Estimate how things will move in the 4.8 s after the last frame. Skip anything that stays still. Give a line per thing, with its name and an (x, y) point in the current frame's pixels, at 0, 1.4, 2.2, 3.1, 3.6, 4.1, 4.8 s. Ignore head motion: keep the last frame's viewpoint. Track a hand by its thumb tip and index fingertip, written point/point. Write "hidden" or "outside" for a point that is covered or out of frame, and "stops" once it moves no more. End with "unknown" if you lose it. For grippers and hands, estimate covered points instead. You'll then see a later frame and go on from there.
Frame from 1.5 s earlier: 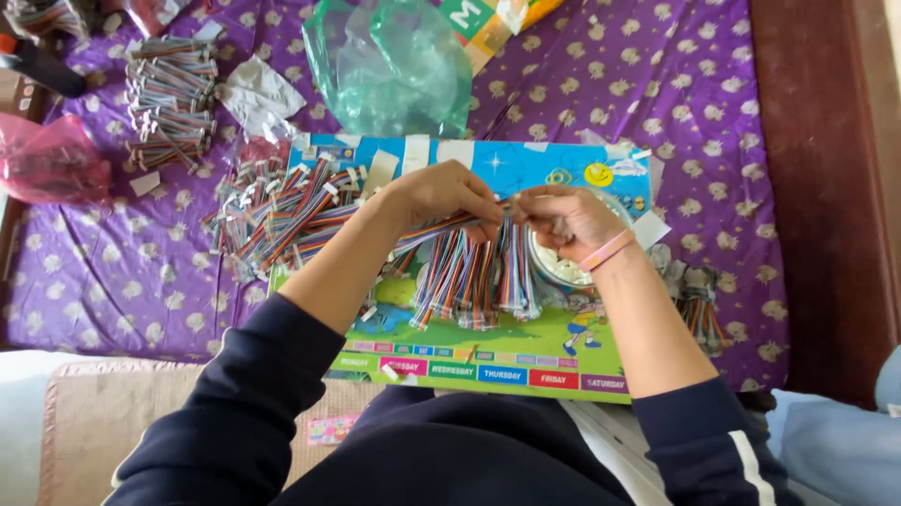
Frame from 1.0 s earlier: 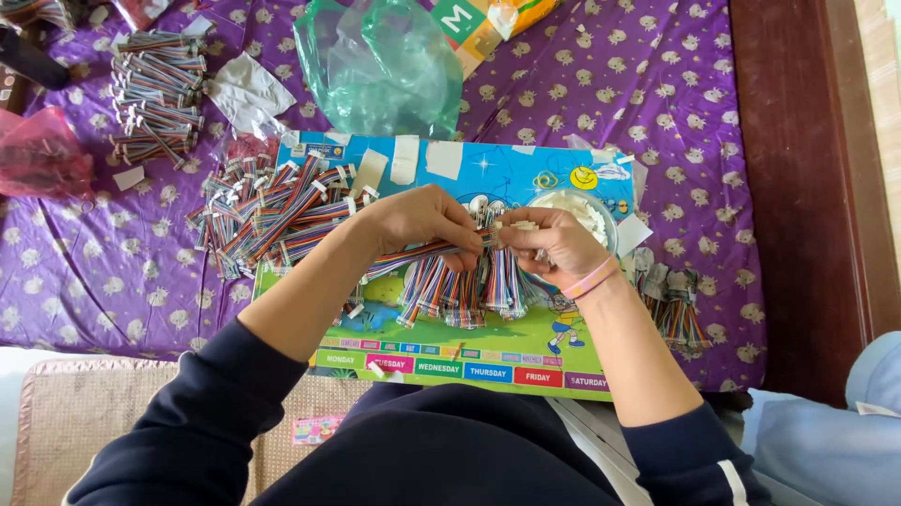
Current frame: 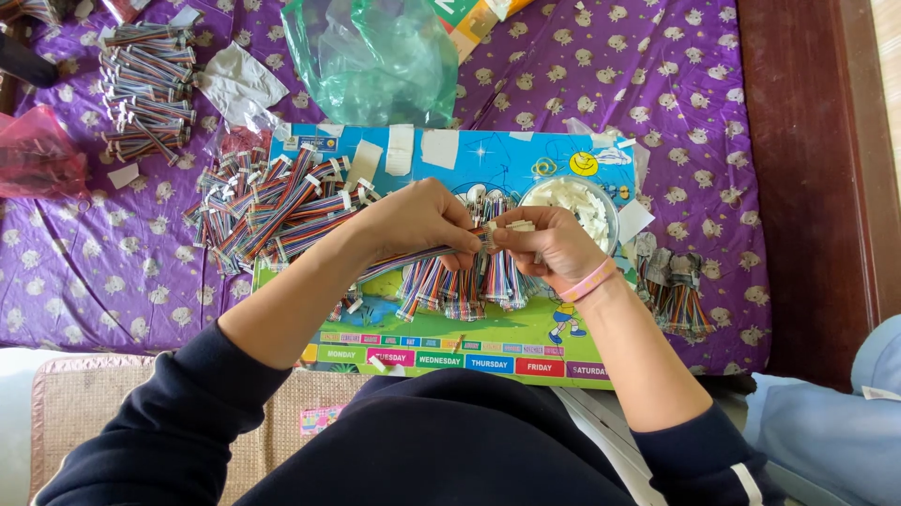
multicolored ribbon cable: (425, 254) (442, 253) (449, 265) (442, 258) (442, 252) (442, 248) (336, 214)
small white connector housing: (491, 235) (498, 240) (499, 254) (497, 247) (499, 242) (489, 237) (387, 184)
handful of white connector housings: (535, 254) (527, 244) (529, 252) (527, 246) (529, 241) (519, 240) hidden
left hand: (478, 243)/(480, 250) (479, 242)/(479, 264) (473, 235)/(475, 242) (470, 222)/(471, 232) (474, 216)/(472, 226) (472, 220)/(475, 233) (424, 225)/(423, 215)
right hand: (495, 235)/(493, 229) (495, 242)/(496, 232) (498, 253)/(501, 244) (499, 249)/(496, 239) (502, 244)/(499, 235) (488, 240)/(488, 233) (524, 483)/(468, 404)

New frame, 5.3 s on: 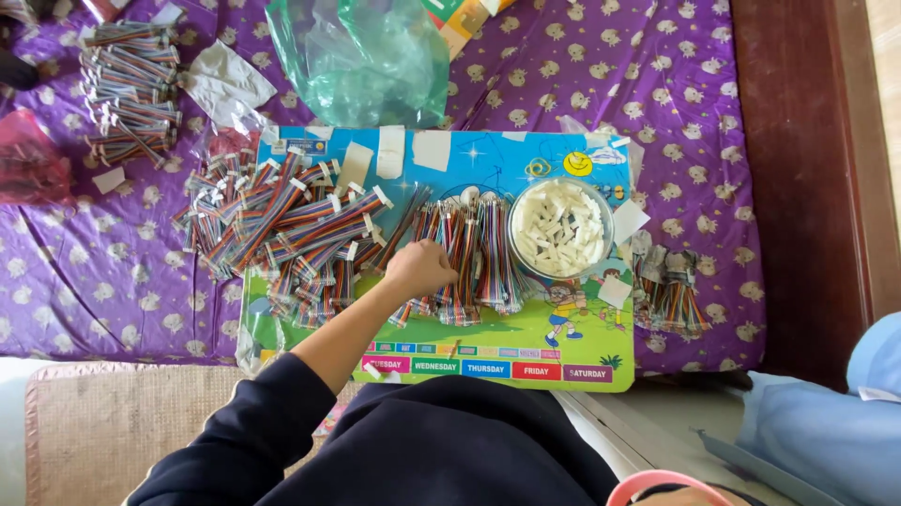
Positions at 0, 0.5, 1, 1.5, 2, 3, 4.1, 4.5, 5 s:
multicolored ribbon cable: hidden hidden hidden (462, 254) (450, 258) (466, 214) (455, 252) (451, 285) (446, 288)
handful of white connector housings: hidden hidden (537, 293) (501, 322) (492, 329) hidden hidden hidden (534, 258)
left hand: (461, 277)/(444, 279) (458, 271)/(448, 276) (458, 266)/(444, 275) (459, 249)/(458, 262) (462, 274)/(470, 282) (481, 235)/(485, 250) (472, 188)/(482, 194) (501, 230)/(504, 240) (494, 245)/(500, 249)

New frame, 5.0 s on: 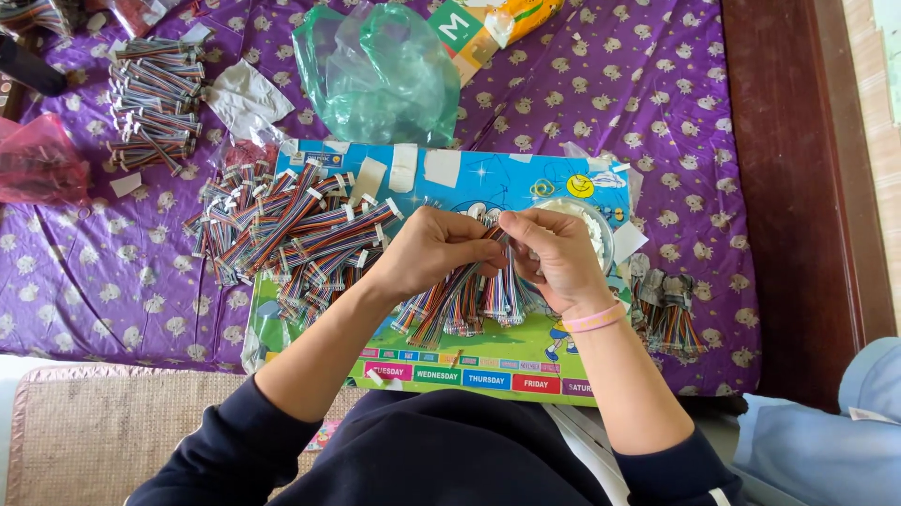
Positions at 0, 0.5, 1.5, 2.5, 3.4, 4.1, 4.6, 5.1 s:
multicolored ribbon cable: (453, 288) (452, 290) (453, 296) (445, 290) (445, 291) (442, 275) (443, 282) (435, 282)
handful of white connector housings: (536, 263) (532, 266) (525, 271) (521, 271) hidden hidden (525, 269) (529, 283)
left hand: (500, 247)/(505, 252) (496, 247)/(499, 252) (492, 252)/(490, 264) (487, 252)/(484, 259) (490, 252)/(490, 262) (494, 239)/(498, 248) (489, 260)/(496, 267) (491, 264)/(496, 271)
right hand: (506, 217)/(502, 230) (499, 217)/(497, 236) (495, 216)/(495, 246) (495, 222)/(491, 253) (485, 218)/(481, 235) (506, 212)/(492, 234) (514, 239)/(493, 234) (509, 256)/(495, 248)

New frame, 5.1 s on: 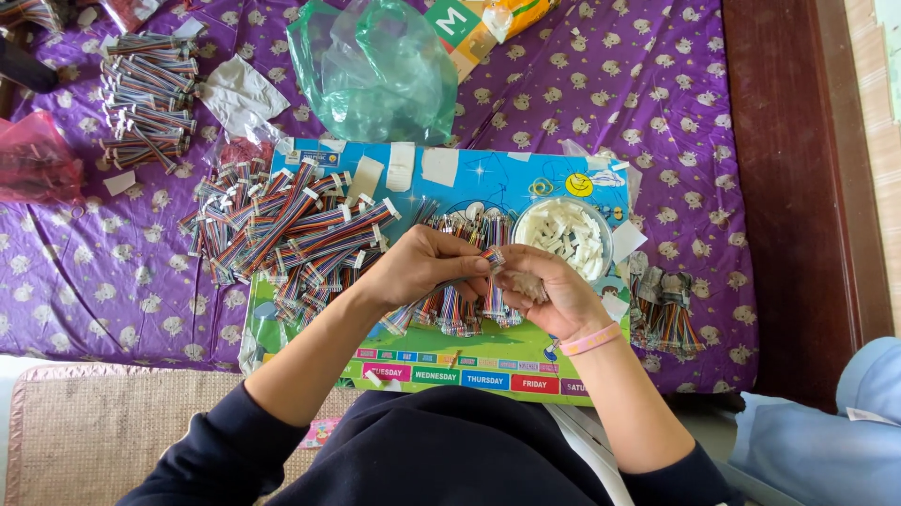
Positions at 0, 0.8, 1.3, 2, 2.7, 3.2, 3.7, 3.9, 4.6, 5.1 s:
small white connector housing: (498, 257) (505, 264) (505, 269) (502, 270) (500, 276) (501, 281) stops
handful of white connector housings: (528, 285) (547, 291) (550, 291) (550, 298) (548, 300) (551, 304) (552, 309) (549, 309) (542, 311) hidden
left hand: (490, 268)/(495, 275) (482, 276)/(487, 281) (488, 277)/(495, 279) (488, 279)/(490, 283) (486, 281)/(492, 286) (486, 289)/(494, 292) (486, 294)/(494, 296) (484, 292)/(493, 296) (481, 294)/(488, 299) (486, 293)/(495, 297)
right hand: (508, 259)/(494, 251) (513, 267)/(499, 262) (515, 273)/(502, 255) (511, 274)/(500, 263) (508, 275)/(500, 270) (511, 284)/(500, 274) (512, 289)/(500, 279) (509, 288)/(499, 278) stops

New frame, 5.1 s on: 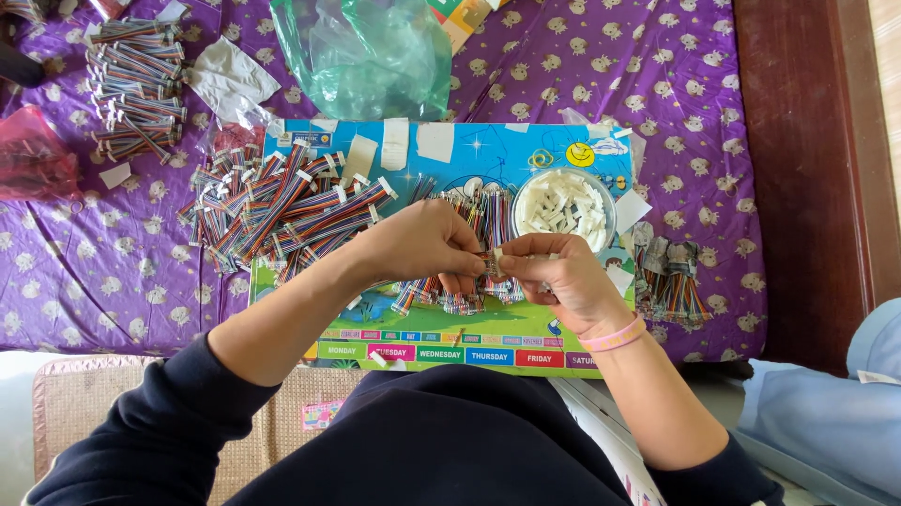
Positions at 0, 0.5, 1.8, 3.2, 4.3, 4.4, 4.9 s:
multicolored ribbon cable: (425, 275) (425, 278) (433, 264) (437, 273) (442, 263) (446, 261) (443, 253)
small white connector housing: (497, 261) (493, 267) (490, 256) (486, 263) (482, 255) (482, 249) (486, 244)
left hand: (483, 268)/(493, 272) (483, 270)/(491, 279) (472, 252)/(470, 271) (469, 259)/(457, 279) (473, 258)/(453, 272) (473, 258)/(457, 272) (480, 251)/(470, 259)
right hand: (502, 264)/(496, 257) (499, 267)/(496, 261) (492, 260)/(489, 253) (486, 268)/(484, 263) (486, 262)/(481, 252) (484, 259)/(481, 250) (497, 251)/(493, 241)

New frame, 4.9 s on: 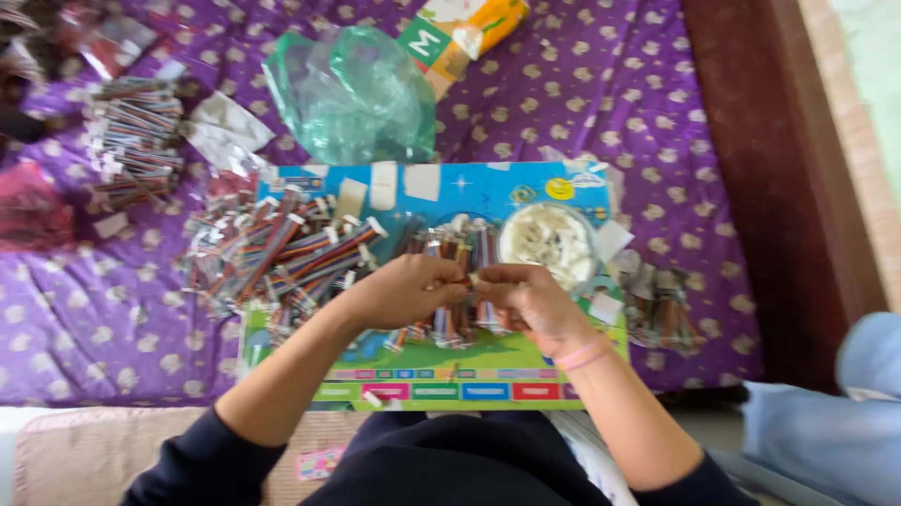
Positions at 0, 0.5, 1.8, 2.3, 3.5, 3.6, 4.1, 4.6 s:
multicolored ribbon cable: (429, 292) (435, 279) (329, 264) stops
multicolored ribbon cable: hidden hidden hidden hidden (454, 277) (455, 284) (447, 324) (443, 328)
small white connector housing: (473, 282) (471, 272) (376, 236) stops
handful of white connector housings: hidden hidden (488, 347) (512, 340) hidden hidden hidden hidden
left hand: (466, 290)/(457, 298) (470, 274)/(454, 286) (440, 287)/(437, 299) (423, 268)/(430, 286) (450, 214)/(464, 222) (465, 229)/(475, 241) (491, 287)/(490, 298) (484, 287)/(485, 296)
right hand: (483, 289)/(479, 279) (474, 272)/(472, 266) (454, 316)/(448, 331) (487, 321)/(484, 339) (466, 346)/(466, 354) (473, 333)/(473, 348) (492, 257)/(479, 257) (489, 257)/(479, 265)

